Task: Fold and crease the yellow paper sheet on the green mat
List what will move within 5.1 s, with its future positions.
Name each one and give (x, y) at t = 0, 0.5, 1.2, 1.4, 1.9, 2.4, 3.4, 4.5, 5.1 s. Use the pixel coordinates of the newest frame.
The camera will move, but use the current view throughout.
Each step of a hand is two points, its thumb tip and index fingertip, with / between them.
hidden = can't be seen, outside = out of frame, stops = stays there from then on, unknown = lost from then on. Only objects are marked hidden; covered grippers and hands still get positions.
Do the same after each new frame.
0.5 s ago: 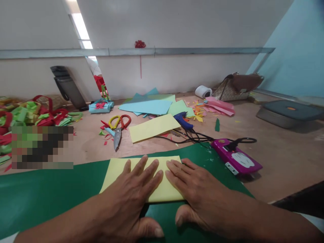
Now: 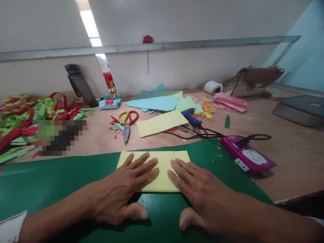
left hand: (152, 223)/(162, 170) (147, 234)/(160, 175) outside/(162, 190) outside/(160, 192) outside/(165, 194) outside/(164, 192) outside/(168, 184) (107, 236)/(118, 195) (156, 242)/(162, 199)
right hand: (176, 231)/(168, 175) (170, 233)/(161, 176) outside/(162, 187) outside/(162, 193) outside/(170, 194) (222, 232)/(199, 192) (175, 192)/(176, 194) (172, 205)/(171, 194) (177, 215)/(168, 199)

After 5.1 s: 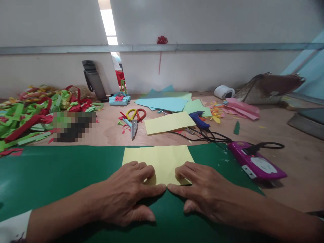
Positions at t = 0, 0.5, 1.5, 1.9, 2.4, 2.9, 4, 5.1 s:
yellow paper sheet: (158, 165) (159, 166) (159, 165) (158, 165) (158, 165) (159, 165) (158, 164) (152, 159)
left hand: (159, 231)/(166, 193) (162, 233)/(168, 193) (175, 240)/(183, 188) (152, 231)/(159, 194) (119, 211)/(131, 191) (143, 228)/(150, 189) (115, 195)/(120, 188) (153, 170)/(154, 183)
right hand: (181, 210)/(171, 195) (195, 212)/(186, 196) (201, 205)/(190, 190) (187, 200)/(182, 192) (187, 198)/(180, 191) (185, 197)/(184, 193) (194, 187)/(192, 194) (181, 170)/(184, 180)

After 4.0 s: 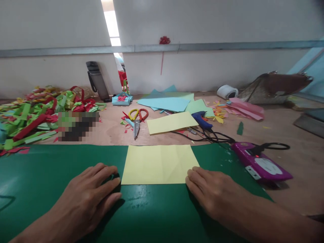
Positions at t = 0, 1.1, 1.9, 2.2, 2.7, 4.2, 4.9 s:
yellow paper sheet: (161, 164) (155, 158) stops
left hand: (118, 194)/(124, 186) (156, 170)/(157, 182) (159, 166)/(156, 176) (159, 167)/(156, 176) (159, 166)/(156, 177) (158, 166)/(154, 172) (159, 167)/(154, 174)
right hand: (197, 188)/(195, 194) (184, 170)/(187, 181) (181, 167)/(190, 176) (181, 169)/(190, 177) (186, 165)/(195, 174) (188, 165)/(198, 173) (193, 165)/(202, 172)

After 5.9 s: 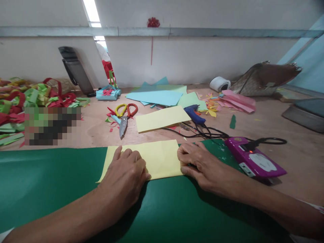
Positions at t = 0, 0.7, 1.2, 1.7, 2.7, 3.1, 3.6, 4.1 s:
left hand: (145, 170)/(141, 177) (142, 169)/(144, 175) (142, 178)/(161, 175) (141, 180)/(157, 177) (138, 173)/(145, 179) (139, 171)/(137, 182) (141, 172)/(140, 182) (112, 179)/(105, 188)
right hand: (185, 167)/(190, 174) (183, 166)/(182, 169) (177, 180)/(159, 174) (189, 185)/(174, 176) (163, 171)/(165, 178) (159, 171)/(162, 176) (152, 175)/(158, 180) (149, 171)/(158, 178)

